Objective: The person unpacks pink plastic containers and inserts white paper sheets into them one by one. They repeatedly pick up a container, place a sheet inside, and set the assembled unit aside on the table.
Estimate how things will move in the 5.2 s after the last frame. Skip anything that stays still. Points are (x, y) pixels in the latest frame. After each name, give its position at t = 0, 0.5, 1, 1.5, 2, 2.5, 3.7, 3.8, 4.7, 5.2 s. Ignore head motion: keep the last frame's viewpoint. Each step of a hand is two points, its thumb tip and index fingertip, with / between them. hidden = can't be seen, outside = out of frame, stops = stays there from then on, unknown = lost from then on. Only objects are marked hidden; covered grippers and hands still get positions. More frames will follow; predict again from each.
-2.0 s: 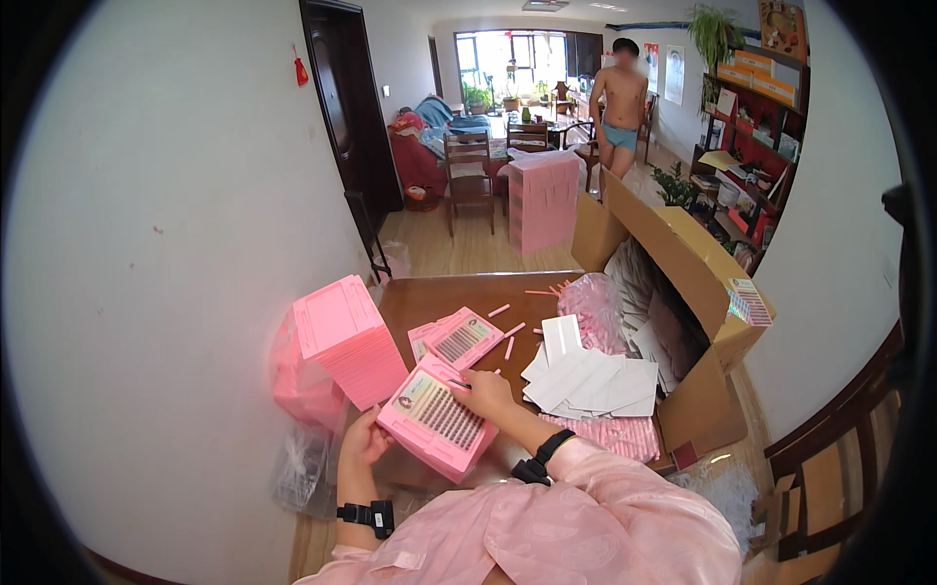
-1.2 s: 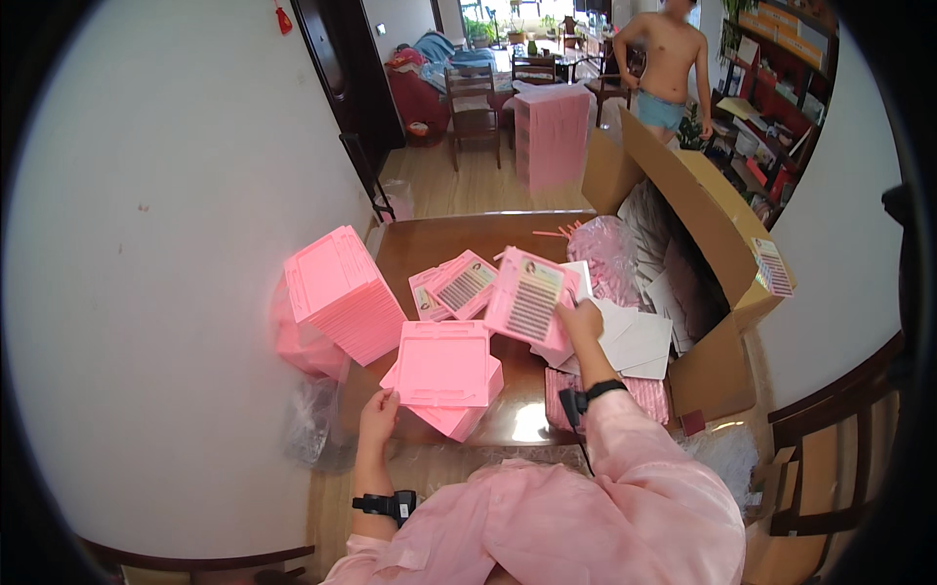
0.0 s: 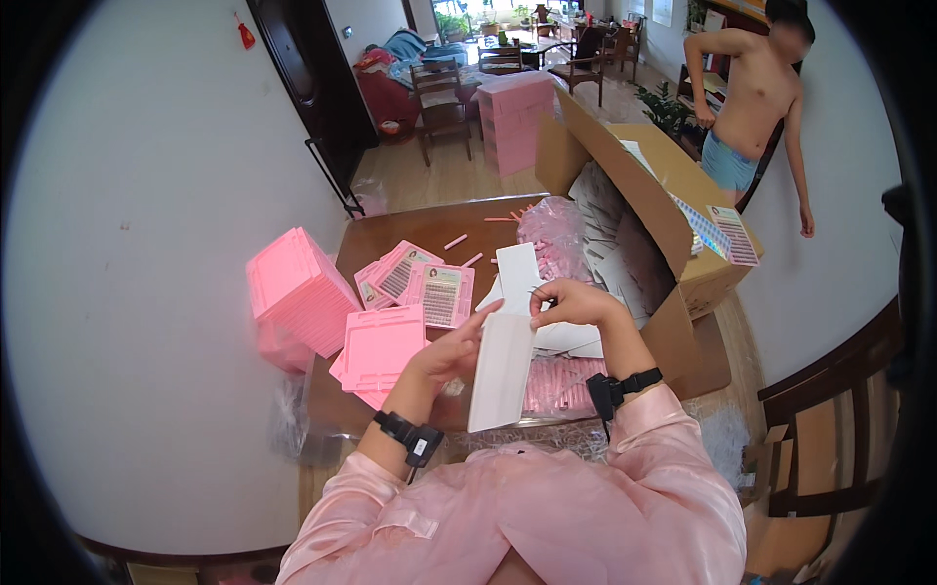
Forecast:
white-backed eyelash card: (502, 369) (487, 361) (446, 347) (481, 375) (435, 347) (449, 365) (384, 369) (383, 368) (371, 351) (367, 346)
small dark tweezers: (540, 295) (505, 317) (500, 323) (494, 329) (495, 324) (495, 320) (501, 367) (486, 360) (434, 339) (440, 347)
left hand: (486, 335)/(495, 303) (466, 329)/(494, 299) (417, 318)/(457, 297) (458, 340)/(487, 326) (400, 319)/(437, 285) (409, 335)/(452, 305) (442, 392)/(428, 328) (435, 392)/(421, 328) (362, 348)/(369, 346) (360, 346)/(361, 328)
right hand: (536, 327)/(540, 321) (513, 320)/(515, 323) (553, 422)/(563, 421) (486, 329)/(488, 331) (562, 438)/(573, 432) (495, 321)/(498, 322) (488, 376)/(502, 380) (476, 370)/(485, 376) (428, 349)/(438, 349) (437, 353)/(451, 349)

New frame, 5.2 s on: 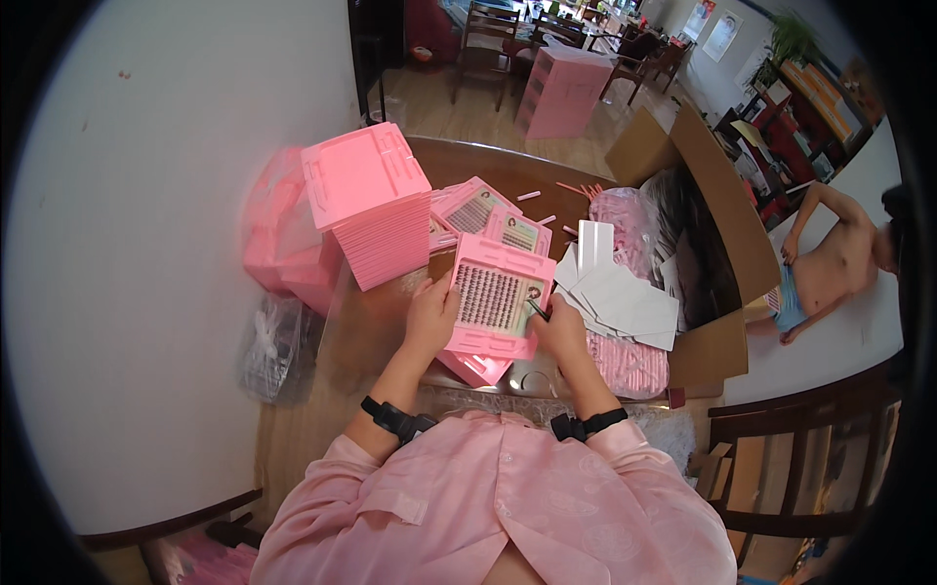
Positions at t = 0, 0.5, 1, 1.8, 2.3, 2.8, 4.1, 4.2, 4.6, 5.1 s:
pink plastic tray: (496, 297) (529, 230) (526, 239) stops
pink plastic tray: (477, 367) (504, 313) (619, 320) stops
white-backed eyelash card: (496, 298) (531, 228) (526, 239) stops
white-backed eyelash card: hidden (643, 309) (635, 311) (716, 330) (681, 289) (702, 314) (625, 330) (628, 342) (622, 355) (600, 335)
white-backed eyelash card: hidden hidden hidden (607, 322) (564, 278) stops
small dark tweezers: (537, 309) (579, 266) (625, 287) (681, 286) (717, 286) (681, 269) (595, 302) (586, 291) (583, 310) (578, 310)
left hand: (456, 292)/(456, 269) (447, 300)/(446, 286) (503, 326)/(501, 314) (681, 311)/(660, 281) (580, 260)/(581, 263) (648, 280)/(645, 267) (547, 308)/(571, 293) (558, 317)/(571, 306) (560, 328)/(559, 301) (498, 320)/(537, 274)
right hand: (536, 315)/(546, 312) (572, 268)/(577, 276) (620, 293)/(624, 292) (673, 288)/(673, 285) (708, 280)/(710, 280) (673, 269)/(673, 266) (600, 311)/(593, 317) (588, 294)/(583, 301) (587, 313)/(579, 314) (589, 405)/(595, 400)

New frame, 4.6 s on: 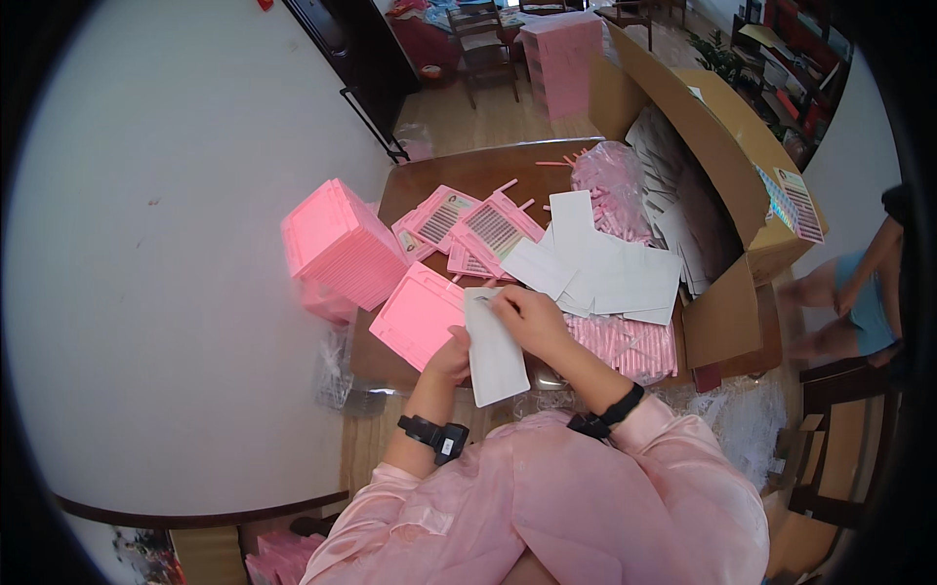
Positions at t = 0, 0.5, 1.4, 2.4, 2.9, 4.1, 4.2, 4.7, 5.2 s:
white-backed eyelash card: (495, 347) (422, 331) (457, 353) (429, 320) (455, 318) (451, 318) (448, 317) stops
small dark tweezers: (496, 300) (492, 300) (484, 301) (470, 340) (494, 338) (490, 332) (492, 331) (493, 323) (412, 348)
left hand: (449, 324)/(492, 292) (357, 326)/(420, 277) (388, 341)/(447, 289) (369, 295)/(393, 296) (398, 304)/(402, 298) (404, 312)/(405, 301) (401, 309)/(402, 298) (378, 312)/(390, 314) (384, 317)/(390, 308)
right hand: (495, 303)/(497, 304) (560, 398)/(574, 391) (485, 303)/(494, 307) (459, 337)/(457, 329) (482, 340)/(485, 344) (479, 339)/(494, 346) (483, 338)/(496, 347) (481, 322)/(491, 336) (406, 357)/(419, 340)

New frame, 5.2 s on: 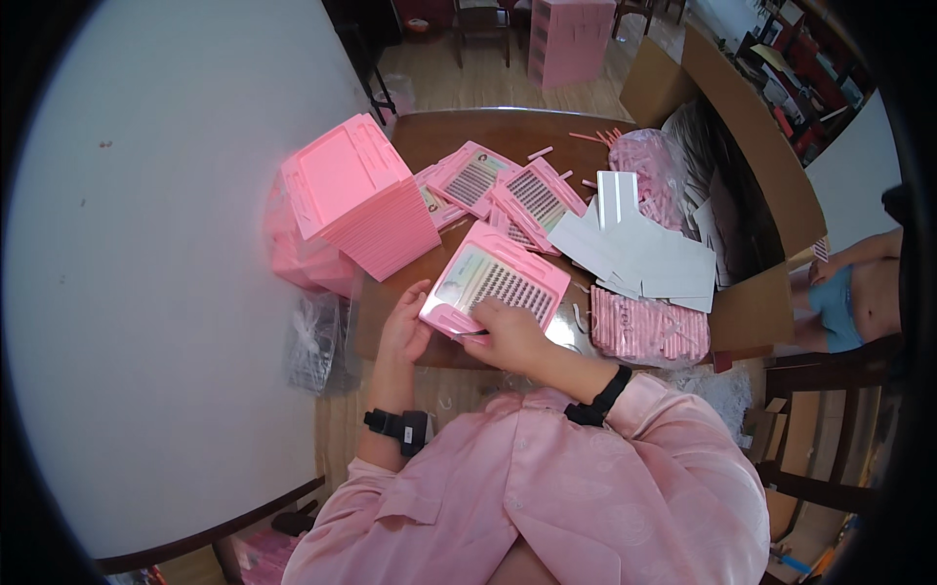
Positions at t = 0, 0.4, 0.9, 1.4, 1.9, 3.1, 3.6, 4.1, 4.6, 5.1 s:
pink plastic tray: (495, 287) (528, 195) (519, 197) stops
white-backed eyelash card: (496, 290) (528, 194) (519, 195) stops
white-backed eyelash card: (584, 244) (584, 244) (578, 241) (599, 272) (625, 326) (538, 344) (562, 352) (555, 355) (555, 359) (375, 370)
small dark tweezers: (473, 332) (516, 229) (581, 249) (603, 274) (623, 278) hidden (569, 340) (576, 293) (575, 299) hidden
left hand: (419, 292)/(426, 280) (407, 295)/(407, 287) (402, 322)/(394, 312) (564, 264)/(522, 231) (598, 287)/(602, 251) (469, 314)/(496, 268) (505, 312)/(521, 278) (485, 324)/(516, 275) (488, 326)/(515, 280) (324, 363)/(308, 332)
right hand: (466, 344)/(480, 322) (510, 242)/(524, 222) (572, 272)/(594, 226) (591, 306)/(595, 247) (629, 279)/(625, 280) (586, 383)/(583, 377) (573, 351)/(567, 346) (576, 300)/(572, 294) (570, 300)/(567, 301) (613, 374)/(612, 362)

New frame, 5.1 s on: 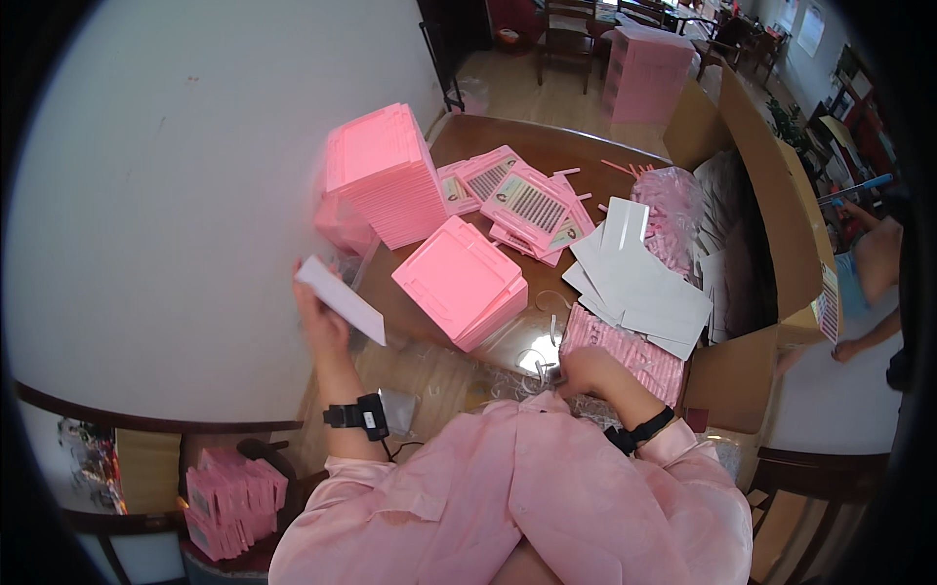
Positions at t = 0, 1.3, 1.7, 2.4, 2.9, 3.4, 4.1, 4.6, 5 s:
pink plastic tray: (455, 276) (455, 276) (455, 278) (472, 257) (477, 262) (525, 199) (541, 203) stops
pink plastic tray: hidden hidden hidden hidden (432, 297) (460, 268) (471, 265) (430, 256) (430, 256)
white-backed eyelash card: (340, 300) (485, 284) (485, 285) (482, 257) (478, 259) (523, 199) (541, 202) stops
white-backed eyelash card: hidden hidden hidden hidden hidden (626, 275) (626, 278) (610, 287) (614, 345)
small dark tweezers: hidden (518, 294) (526, 297) (524, 273) (461, 285) (511, 224) (653, 255) (649, 268) (631, 273)
left hand: (305, 282)/(304, 260) (433, 263)/(436, 258) (432, 265)/(433, 261) (405, 249)/(426, 254) (416, 277)/(426, 275) (390, 297)/(394, 297) (406, 285)/(412, 284) (554, 256)/(547, 229) (584, 283)/(624, 271)
right hand: (567, 390)/(572, 380) (506, 299)/(511, 307) (513, 310)/(534, 310) (518, 283)/(526, 297) (456, 304)/(465, 280) (507, 233)/(519, 210) (647, 261)/(654, 257) (638, 272)/(642, 270) (624, 280)/(625, 274)

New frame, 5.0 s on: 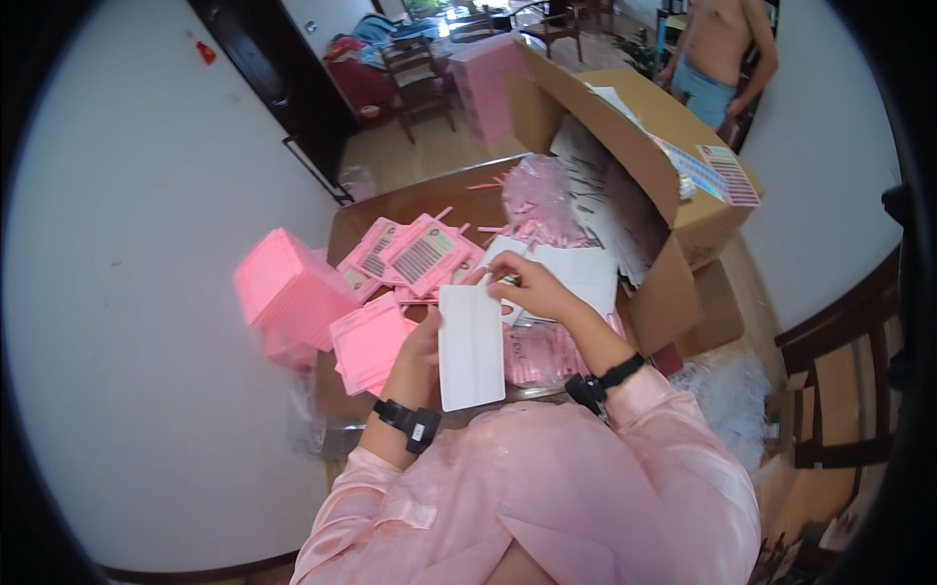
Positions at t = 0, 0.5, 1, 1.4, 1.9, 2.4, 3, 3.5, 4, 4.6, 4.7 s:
pink plastic tray: (372, 342) (372, 342) (372, 342) (372, 342) (372, 342) (372, 342) (372, 342) (372, 342) (372, 342) (335, 353) (344, 351)
white-backed eyelash card: (471, 345) (436, 351) (359, 343) (368, 361) (370, 371) (317, 357) (345, 382) (338, 380) (324, 357) (354, 342) (359, 340)
small dark tweezers: (498, 275) (486, 297) (459, 310) (438, 320) (414, 331) (393, 336) (369, 342) (374, 363) (398, 337) (425, 309) (427, 306)
left hand: (434, 308)/(489, 277) (383, 320)/(443, 288) (314, 327)/(362, 296) (342, 335)/(392, 300) (347, 336)/(398, 309) (304, 325)/(351, 297) (331, 342)/(380, 321) (328, 343)/(371, 319) (291, 335)/(321, 334) (331, 345)/(343, 344) (349, 352)/(359, 348)
right hand: (494, 284)/(494, 278) (484, 299)/(488, 301) (527, 406)/(529, 403) (533, 397)/(545, 399) (418, 334)/(421, 337) (456, 387)/(464, 381) (373, 345)/(378, 342) (375, 370)/(377, 369) (486, 408)/(501, 390) (417, 324)/(424, 322) (419, 320)/(429, 318)

